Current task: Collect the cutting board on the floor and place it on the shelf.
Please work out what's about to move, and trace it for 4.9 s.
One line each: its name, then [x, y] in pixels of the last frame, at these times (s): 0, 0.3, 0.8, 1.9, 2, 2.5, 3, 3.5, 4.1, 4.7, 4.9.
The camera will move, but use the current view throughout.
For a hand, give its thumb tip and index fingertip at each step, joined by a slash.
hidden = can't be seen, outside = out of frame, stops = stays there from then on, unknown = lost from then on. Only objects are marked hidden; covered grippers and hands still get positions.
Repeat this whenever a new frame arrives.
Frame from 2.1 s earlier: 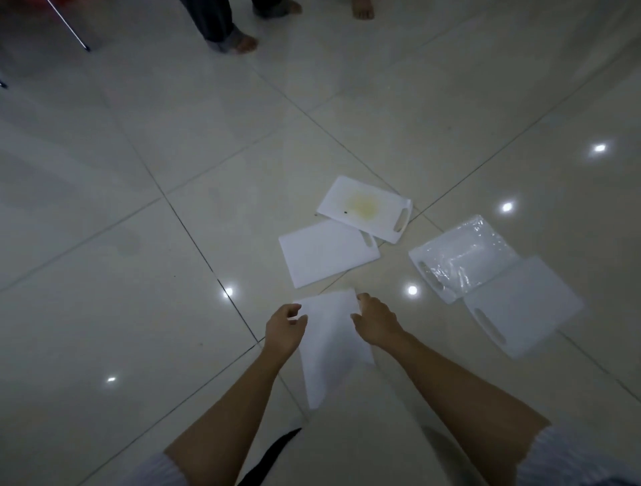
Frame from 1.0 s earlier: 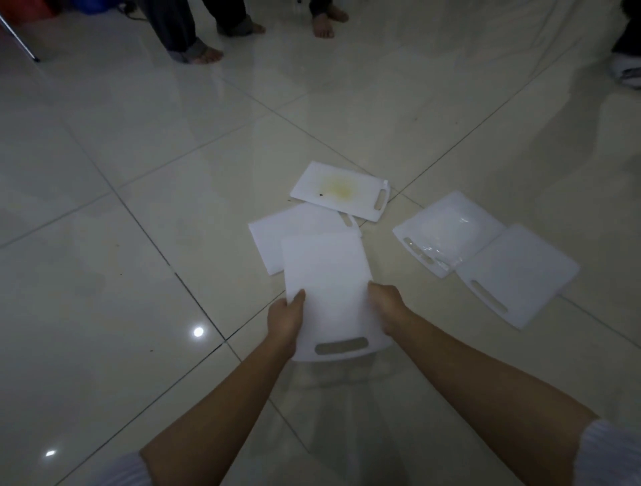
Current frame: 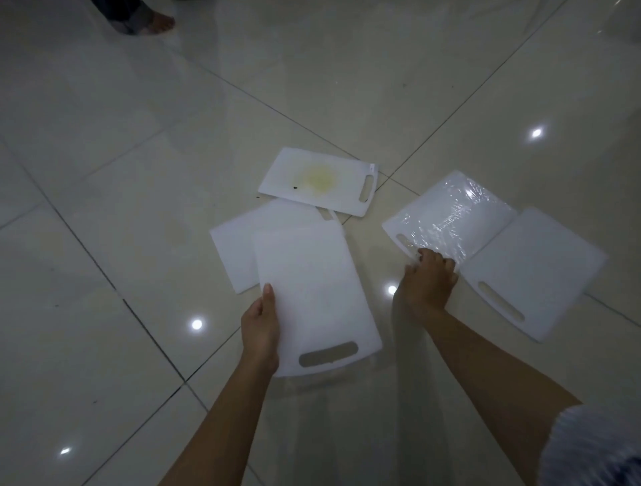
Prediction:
plain white cutting board: [314, 299] [314, 305] [315, 329] [304, 360] [305, 357] hidden hidden hidden hidden hidden hidden
plastic-wrapped white cutting board: [450, 220] [443, 231] [411, 253] [298, 341] [305, 333] [323, 263] outside hidden hidden hidden hidden
left hand: [267, 285]/[284, 300] [265, 294]/[282, 300] [269, 322]/[284, 330] [271, 335]/[279, 345] [270, 334]/[277, 339] [286, 249]/[294, 258] outside unknown
right hand: [414, 268]/[418, 256] [424, 299]/[421, 289] [410, 296]/[404, 302] [326, 396]/[333, 329] [343, 336]/[359, 318] [367, 249]/[356, 264] unknown

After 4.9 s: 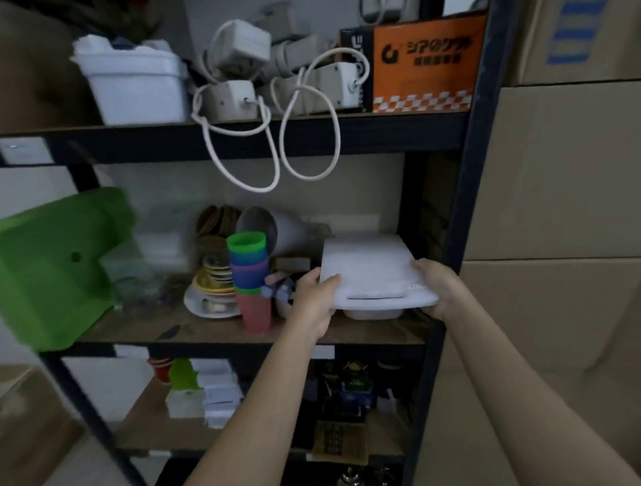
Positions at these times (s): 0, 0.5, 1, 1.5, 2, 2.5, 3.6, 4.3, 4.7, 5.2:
plastic-wrapped white cutting board: [373, 269] [376, 258] [376, 256] [374, 254] [360, 259] [360, 259] hidden hidden hidden hidden
left hand: [340, 277]/[342, 269] [350, 263]/[346, 260] [366, 273]/[353, 263] [364, 267]/[349, 264] [312, 331]/[313, 325] outside unknown
right hand: [410, 261]/[399, 267] [403, 274]/[396, 280] [405, 278]/[398, 294] [406, 276]/[398, 285] [355, 319]/[363, 344] outside unknown

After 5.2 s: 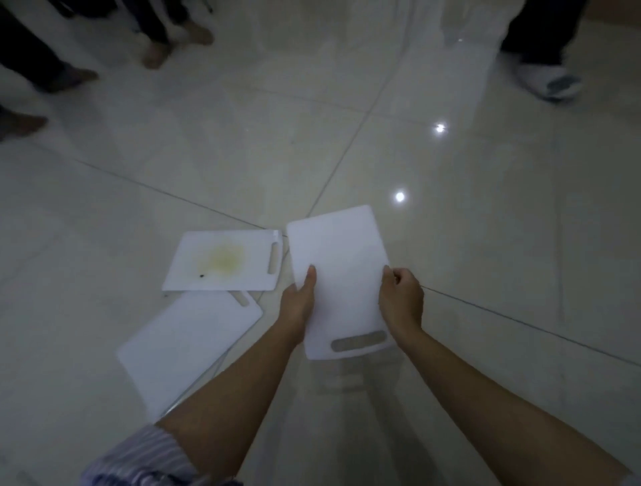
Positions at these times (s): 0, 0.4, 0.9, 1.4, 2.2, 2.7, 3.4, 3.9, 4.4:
plain white cutting board: [343, 281] [132, 338] [84, 409] [62, 446] outside outside [29, 471] hidden hidden
plain white cutting board: [187, 346] [193, 336] [201, 324] [189, 351] [192, 359] [175, 353] [139, 375] [156, 368] [162, 370]
yellow-stained white cutting board: [223, 261] [223, 261] [223, 261] [223, 261] [223, 261] [223, 261] [223, 261] [261, 271] [260, 270]
left hand: [312, 264]/[310, 281] [113, 329]/[138, 348] [94, 400]/[117, 424] [57, 443]/[97, 462] outside outside [59, 413]/[88, 423] [107, 385]/[117, 393] [127, 377]/[134, 388]
right hand: [391, 267]/[385, 276] [245, 288]/[252, 304] [231, 349]/[241, 313] [212, 384]/[218, 362] [219, 396]/[248, 333] [201, 365]/[214, 349] [183, 342]/[186, 349] [269, 279]/[285, 258] [263, 331]/[287, 308]

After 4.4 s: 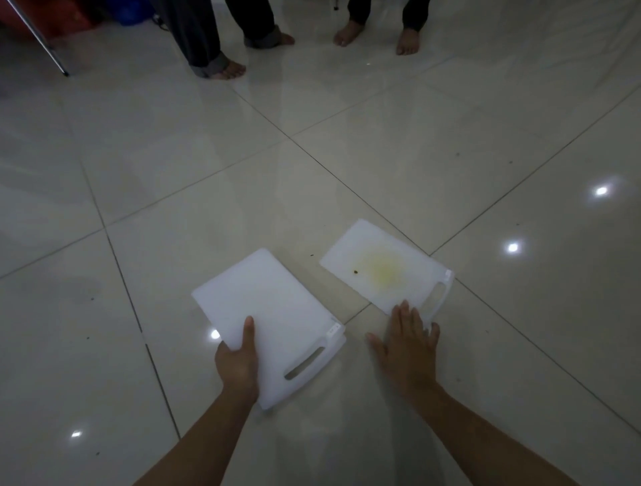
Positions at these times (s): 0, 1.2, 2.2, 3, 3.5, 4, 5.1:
plain white cutting board: [270, 323] [287, 333] hidden hidden hidden hidden hidden
yellow-stained white cutting board: [387, 273] [384, 284] [404, 309] hidden hidden hidden hidden
left hand: [251, 317]/[248, 327] [270, 323]/[263, 332] [371, 288]/[369, 288] unknown
right hand: [372, 334]/[398, 322] [430, 284]/[434, 296] [454, 300]/[434, 311] unknown

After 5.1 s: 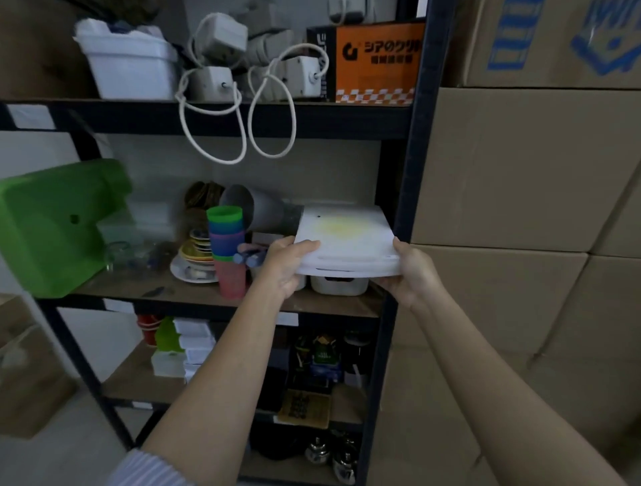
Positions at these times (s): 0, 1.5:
yellow-stained white cutting board: [347, 236] [337, 222]
left hand: [319, 248]/[319, 244] [333, 268]/[316, 231]
right hand: [393, 240]/[378, 245] [372, 240]/[378, 238]

